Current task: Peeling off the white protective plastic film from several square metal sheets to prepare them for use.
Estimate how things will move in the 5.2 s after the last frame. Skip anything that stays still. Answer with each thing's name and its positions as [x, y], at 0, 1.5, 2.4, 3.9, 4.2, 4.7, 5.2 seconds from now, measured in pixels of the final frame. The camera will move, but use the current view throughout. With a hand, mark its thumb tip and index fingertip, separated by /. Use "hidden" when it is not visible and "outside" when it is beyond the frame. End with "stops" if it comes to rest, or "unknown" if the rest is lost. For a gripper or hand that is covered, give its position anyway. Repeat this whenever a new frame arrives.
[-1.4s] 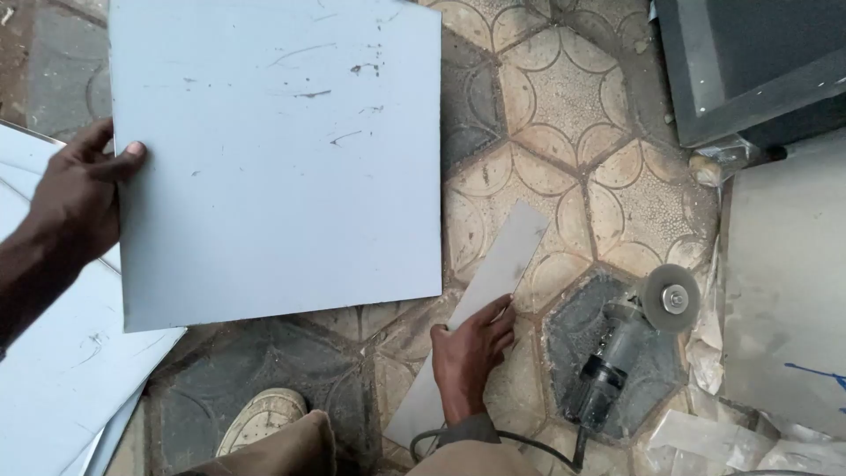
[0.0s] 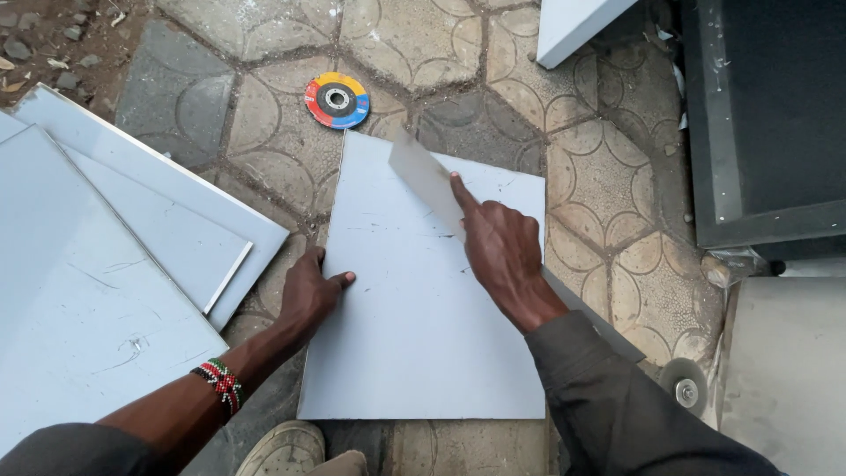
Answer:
long narrow metal strip: [509, 254] [506, 187] [567, 200] [675, 365] [661, 425] outside [507, 241]
scuffed white metal sheet with slanted edge: [430, 284] [405, 275] [410, 273] [414, 273] [414, 271] [413, 270] [431, 280]
left hand: [353, 274]/[329, 257] [346, 253]/[321, 230] [349, 252]/[322, 230] [345, 252]/[327, 240] [343, 255]/[329, 242] [343, 255]/[328, 244] [346, 245]/[343, 238]
right hand: [470, 222]/[458, 181] [444, 161]/[439, 142] [479, 163]/[449, 131] [615, 309]/[569, 256] [610, 375]/[571, 316] outside/[560, 407] [464, 184]/[456, 137]

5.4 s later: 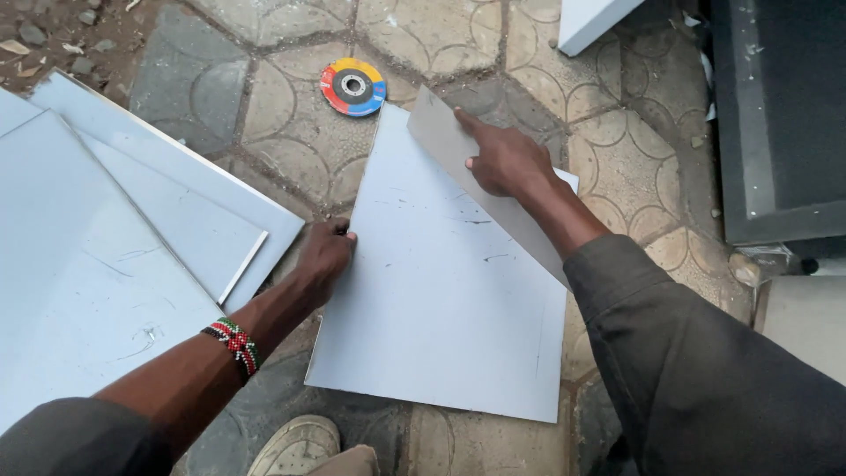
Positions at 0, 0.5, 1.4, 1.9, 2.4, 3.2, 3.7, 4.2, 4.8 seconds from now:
long narrow metal strip: [518, 218] [521, 267] [592, 445] outside outside [527, 244] [541, 327] [586, 466] [558, 349]
scuffed white metal sheet with slanted edge: [447, 271] [451, 267] [459, 262] [460, 276] [457, 275] [472, 270] [472, 268] [475, 264] [512, 235]
left hand: [361, 233]/[362, 225] [360, 236]/[360, 226] [355, 239]/[353, 229] [358, 240]/[353, 228] [347, 243]/[354, 227] [369, 244]/[377, 234] [373, 243]/[370, 233] [366, 242]/[366, 233] [341, 207]/[351, 179]
right hand: [472, 160]/[463, 116] [475, 211]/[457, 169] [499, 398]/[451, 346] [590, 424]/[533, 374] [672, 453]/[605, 385] [492, 172]/[476, 125] [500, 265]/[480, 223] [522, 403]/[490, 354] [524, 291]/[513, 207]

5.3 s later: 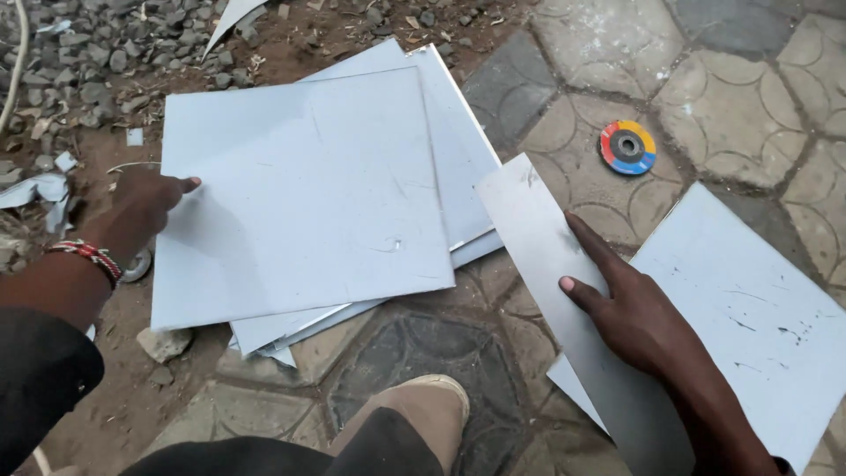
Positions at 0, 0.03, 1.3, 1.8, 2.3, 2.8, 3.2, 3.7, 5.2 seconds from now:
long narrow metal strip: [601, 337] [598, 335] [724, 297] [784, 333] outside outside outside outside outside
square white-filmed metal sheet: [301, 196] [305, 198] [619, 293] [629, 289] [633, 288] [641, 290] [636, 295] [631, 297] [642, 306]
left hand: [204, 180]/[166, 198] [200, 178]/[163, 198] [571, 259]/[546, 229] [574, 256]/[547, 224] [577, 251]/[550, 225] [578, 257]/[556, 227] [556, 255]/[550, 229] [550, 257]/[545, 233] [556, 242]/[533, 227]
right hand: [568, 279]/[570, 213] [566, 274]/[568, 208] [653, 212]/[657, 171] [703, 241]/[703, 202] [804, 295]/[813, 259] [832, 346]/[845, 312] [823, 440]/[837, 397] outside [627, 402]/[611, 344]

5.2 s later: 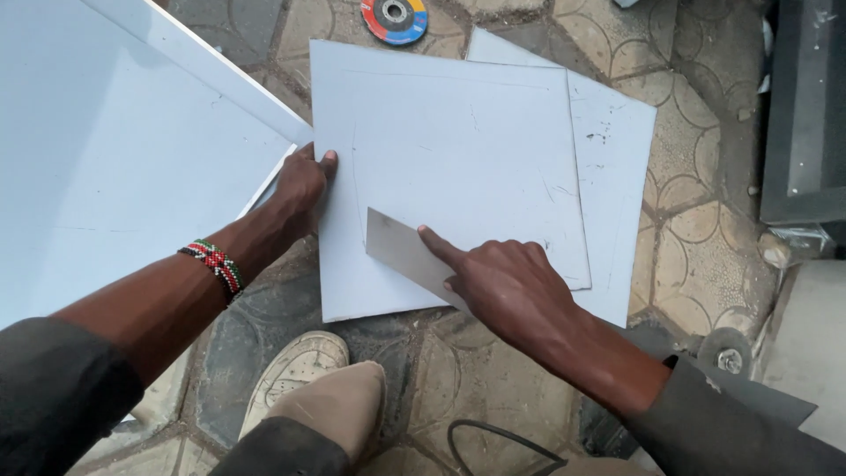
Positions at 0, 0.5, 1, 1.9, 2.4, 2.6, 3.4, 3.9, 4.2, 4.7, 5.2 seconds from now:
long narrow metal strip: [575, 331] [617, 389] [726, 401] [636, 263] [522, 218] [514, 215] [638, 255] [539, 161] [546, 152] [486, 195] [440, 243]
square white-filmed metal sheet: [447, 178] [448, 183] [446, 181] [595, 81] stops
square white-filmed metal sheet: [112, 152] [112, 152] [112, 152] [112, 152] [59, 222] [57, 209] [467, 164] [427, 154] [423, 138] [420, 125] [404, 143]
left hand: [348, 151]/[328, 145] [357, 154]/[336, 149] [349, 149]/[338, 152] [368, 158]/[372, 153] outside outside [310, 160]/[302, 154] [330, 212]/[315, 218] [327, 211]/[302, 217] [334, 199]/[311, 207] [330, 205]/[318, 209]
right hand: [457, 280]/[430, 231] [489, 316]/[451, 268] [620, 321]/[593, 276] [602, 188]/[627, 122] [482, 162]/[497, 99] [469, 156]/[483, 89] [577, 167]/[599, 119] [489, 65]/[502, 16] [496, 50]/[513, 14] [430, 125]/[430, 77] [368, 178]/[356, 126]

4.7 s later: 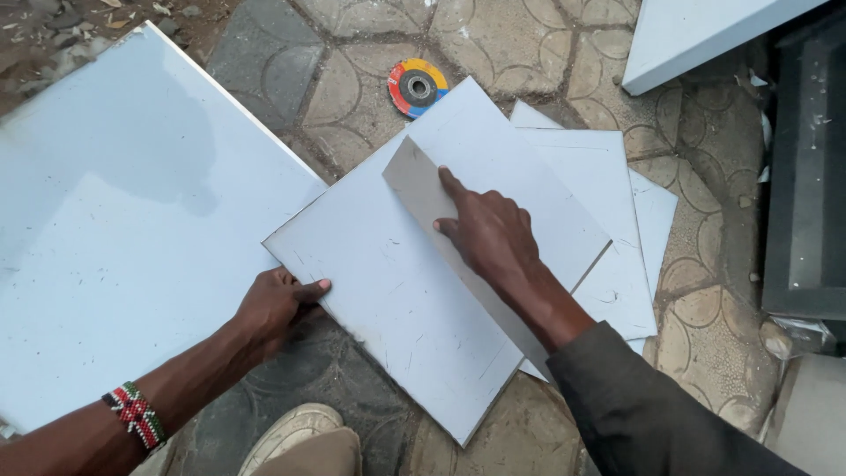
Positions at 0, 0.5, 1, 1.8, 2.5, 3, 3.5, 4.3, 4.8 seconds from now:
long narrow metal strip: [496, 291] [447, 342] [555, 235] [529, 278] [652, 195] [749, 320] [721, 410] outside [487, 333]
square white-filmed metal sheet: [443, 258] [438, 265] [437, 266] [444, 264] [439, 252] [446, 259] [450, 258] [449, 276] [440, 274]
left hand: [343, 278]/[320, 284] [339, 283]/[327, 286] [330, 284]/[319, 289] [328, 285]/[323, 289] [328, 280]/[319, 282] [329, 285]/[284, 294] [323, 284]/[282, 291] [319, 287]/[289, 287] [309, 280]/[308, 282]
right hand: [446, 220]/[448, 171] [382, 273]/[374, 218] [488, 151]/[494, 110] [456, 202]/[460, 149] [546, 148]/[537, 106] [628, 254]/[621, 203] [636, 320]/[644, 266] outside/[540, 402] [390, 286]/[364, 235]

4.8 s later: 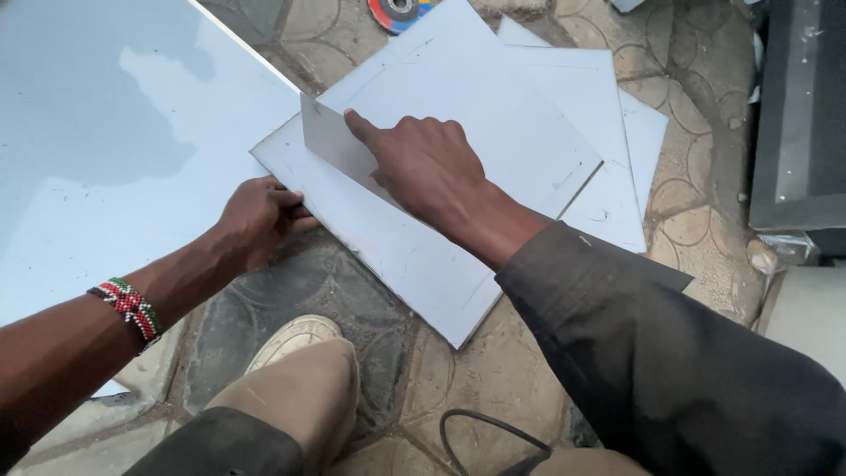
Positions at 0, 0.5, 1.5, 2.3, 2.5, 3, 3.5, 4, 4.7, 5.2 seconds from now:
long narrow metal strip: [482, 212] [521, 235] [686, 420] [586, 289] [561, 256] [542, 206] [682, 190] [502, 140] [531, 91] [604, 62]
square white-filmed metal sheet: [434, 161] [438, 163] [440, 171] [474, 163] [515, 245] stops
square white-filmed metal sheet: [112, 145] [112, 145] [112, 145] [112, 145] [112, 145] outside [336, 111] [393, 145] [383, 120] [388, 110]
left hand: [303, 188]/[303, 191] [305, 193]/[313, 194] [299, 189]/[306, 191] [356, 207]/[363, 213] [6, 157]/outside outside [204, 102]/[220, 100] [319, 156]/[293, 143] [313, 143]/[286, 132] [313, 143]/[291, 133]
right hand: [384, 167]/[356, 115] [407, 180]/[368, 144] [577, 343]/[528, 296] [532, 246]/[540, 165] [507, 214]/[514, 138] [494, 159]/[514, 76] [638, 118]/[680, 33] [397, 85]/[389, 32] [421, 38]/outside [511, 8]/outside

